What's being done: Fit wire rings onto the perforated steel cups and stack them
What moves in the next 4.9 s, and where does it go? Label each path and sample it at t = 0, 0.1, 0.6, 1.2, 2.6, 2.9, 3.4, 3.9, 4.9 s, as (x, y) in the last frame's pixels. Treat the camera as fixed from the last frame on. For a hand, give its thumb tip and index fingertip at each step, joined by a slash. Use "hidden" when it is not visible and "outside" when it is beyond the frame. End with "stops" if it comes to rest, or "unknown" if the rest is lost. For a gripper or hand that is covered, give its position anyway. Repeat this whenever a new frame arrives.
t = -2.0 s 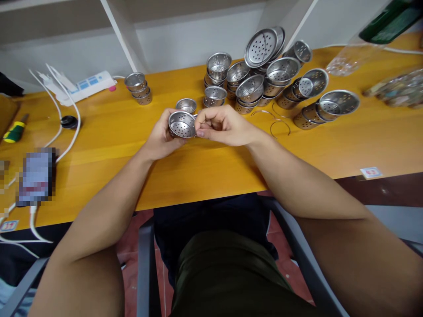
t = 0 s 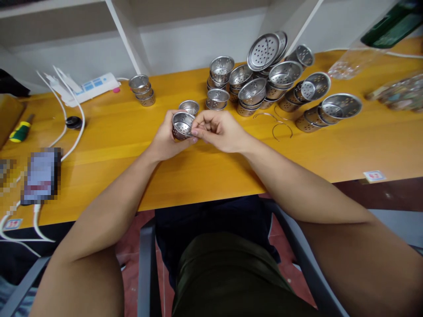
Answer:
large perforated steel cup: (183, 125) (183, 125) (184, 127) (181, 121) (184, 123) (186, 125) (187, 124) (186, 124) outside
thin wire ring: (190, 125) (189, 125) (191, 126) (185, 117) hidden hidden hidden hidden hidden
left hand: (196, 146)/(186, 116) (196, 145)/(186, 116) (198, 147)/(187, 117) (195, 139)/(180, 108) (194, 145)/(181, 109) (195, 146)/(184, 112) (196, 145)/(187, 112) (194, 146)/(187, 112) (196, 143)/(192, 113)
right hand: (188, 135)/(194, 134) (187, 135)/(193, 134) (188, 144)/(195, 136) (191, 133)/(188, 124) (188, 143)/(185, 128) (188, 144)/(181, 134) (187, 146)/(193, 128) (187, 145)/(182, 135) (350, 77)/(349, 77)

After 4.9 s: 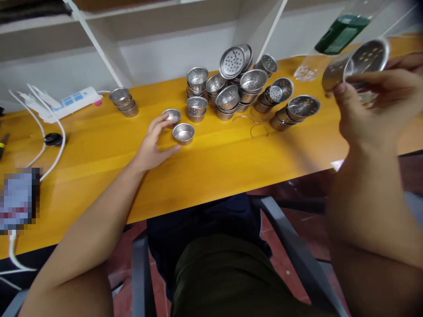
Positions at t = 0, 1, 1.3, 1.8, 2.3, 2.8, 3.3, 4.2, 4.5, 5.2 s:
large perforated steel cup: (357, 67) (300, 138) stops
medium perforated steel cup: (183, 134) (178, 142) (177, 142) (176, 140) (173, 135) (172, 135) (172, 136) (167, 133) (169, 133) (169, 137)
thin wire ring: (260, 130) (260, 130) (256, 133) (229, 148) (225, 150) (223, 152) (222, 153) (171, 118) (171, 125) (168, 133)
left hand: (181, 151)/(174, 123) (182, 155)/(173, 144) (180, 154)/(174, 127) (179, 153)/(174, 127) (178, 149)/(169, 122) (179, 148)/(168, 123) (179, 148)/(169, 124) (178, 145)/(165, 123) (178, 148)/(168, 125) (181, 148)/(172, 131)
right hand: (297, 88)/(300, 85) (285, 148)/(291, 142) (247, 141)/(247, 143) (231, 154)/(230, 155) (231, 157)/(228, 159) (229, 158)/(229, 159) (231, 161)/(230, 162) (167, 122)/(168, 122) (174, 128)/(172, 131) (169, 133)/(171, 133)

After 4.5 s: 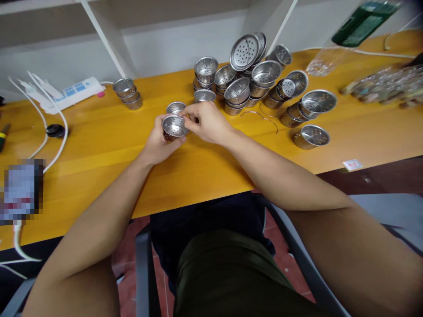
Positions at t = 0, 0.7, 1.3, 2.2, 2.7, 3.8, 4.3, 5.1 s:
medium perforated steel cup: (174, 127) (174, 130) (177, 135) (173, 129) (172, 128) (214, 130) (250, 130) (250, 130)
small perforated steel cup: (176, 108) (176, 108) (176, 108) (176, 108) (176, 108) (176, 108) (171, 119) (172, 125)
thin wire ring: (177, 118) (175, 126) (182, 133) (178, 125) hidden hidden hidden hidden
left hand: (184, 142)/(173, 118) (188, 142)/(177, 124) (192, 147)/(181, 130) (187, 143)/(173, 119) (186, 146)/(172, 115) (187, 149)/(179, 120) (176, 136)/(173, 119) (174, 139)/(166, 117)
right hand: (180, 121)/(178, 124) (175, 126)/(177, 126) (179, 141)/(185, 135) (178, 131)/(179, 122) (177, 141)/(172, 134) (209, 147)/(199, 126) (254, 122)/(256, 117) (251, 121)/(255, 120)

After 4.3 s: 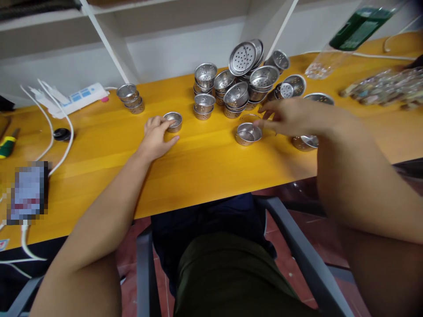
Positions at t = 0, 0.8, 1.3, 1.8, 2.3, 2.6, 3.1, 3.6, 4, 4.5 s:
small perforated steel cup: (172, 122) (174, 128) (174, 125) (170, 130) (175, 129) (175, 128) (177, 130) (180, 131) (173, 133) (176, 132)
thin wire ring: hidden (252, 117) (247, 91) (186, 108) (184, 118) (182, 118) (181, 125) (183, 126) (179, 132) (179, 132)
left hand: (177, 138)/(174, 122) (176, 141)/(168, 121) (182, 140)/(170, 114) (181, 144)/(168, 120) (186, 143)/(174, 120) (187, 141)/(176, 119) (191, 145)/(179, 121) (193, 148)/(179, 122) (186, 142)/(180, 129) (190, 147)/(180, 125)
right hand: (254, 125)/(257, 119) (251, 124)/(256, 123) (254, 104)/(245, 98) (178, 115)/(189, 110) (177, 122)/(187, 118) (175, 120)/(187, 117) (179, 127)/(183, 128) (184, 125)/(181, 125) (179, 138)/(183, 131) (180, 140)/(185, 131)

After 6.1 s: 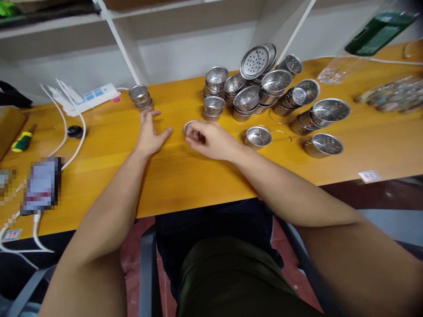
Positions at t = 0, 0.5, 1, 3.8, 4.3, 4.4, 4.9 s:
small perforated steel cup: (190, 129) (191, 110) stops
small perforated steel cup: (139, 92) (139, 92) hidden (185, 144) stops
small perforated steel cup: (143, 102) (143, 102) hidden (165, 119) (164, 117) (163, 117) (154, 114)
small perforated steel cup: (147, 108) (147, 108) hidden hidden (169, 133) stops
left hand: (173, 132)/(160, 114) (162, 118)/(134, 102) unknown
right hand: (189, 142)/(187, 139) (187, 146)/(189, 146) (186, 150)/(188, 149) (278, 142)/(280, 143) (279, 145)/(281, 148) (281, 145)/(281, 149) (281, 140)/(286, 141)

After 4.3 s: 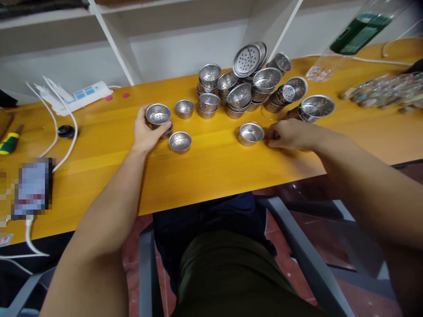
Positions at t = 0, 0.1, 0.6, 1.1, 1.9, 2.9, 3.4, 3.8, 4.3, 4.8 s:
small perforated steel cup: (158, 115) (157, 115) (149, 112) (167, 119) (181, 127) (177, 126) (177, 126) (175, 124) (194, 117) (210, 123)
thin wire ring: (269, 135) (269, 135) (268, 132) (222, 95) (185, 117) (187, 124) (186, 125) hidden hidden hidden
left hand: (171, 125)/(153, 108) (171, 125)/(152, 107) (165, 117)/(144, 104) (185, 130)/(162, 105) (197, 144)/(180, 114) (193, 142)/(181, 115) (195, 141)/(180, 114) (191, 138)/(172, 111) (186, 142)/(167, 103) (159, 136)/(159, 118)
right hand: (270, 141)/(272, 144) (272, 141)/(273, 145) (272, 136)/(276, 137) (210, 100)/(220, 101) (177, 115)/(183, 115) (185, 135)/(190, 127) (184, 136)/(186, 125) (178, 141)/(175, 132) (191, 133)/(196, 119) (213, 129)/(221, 122)

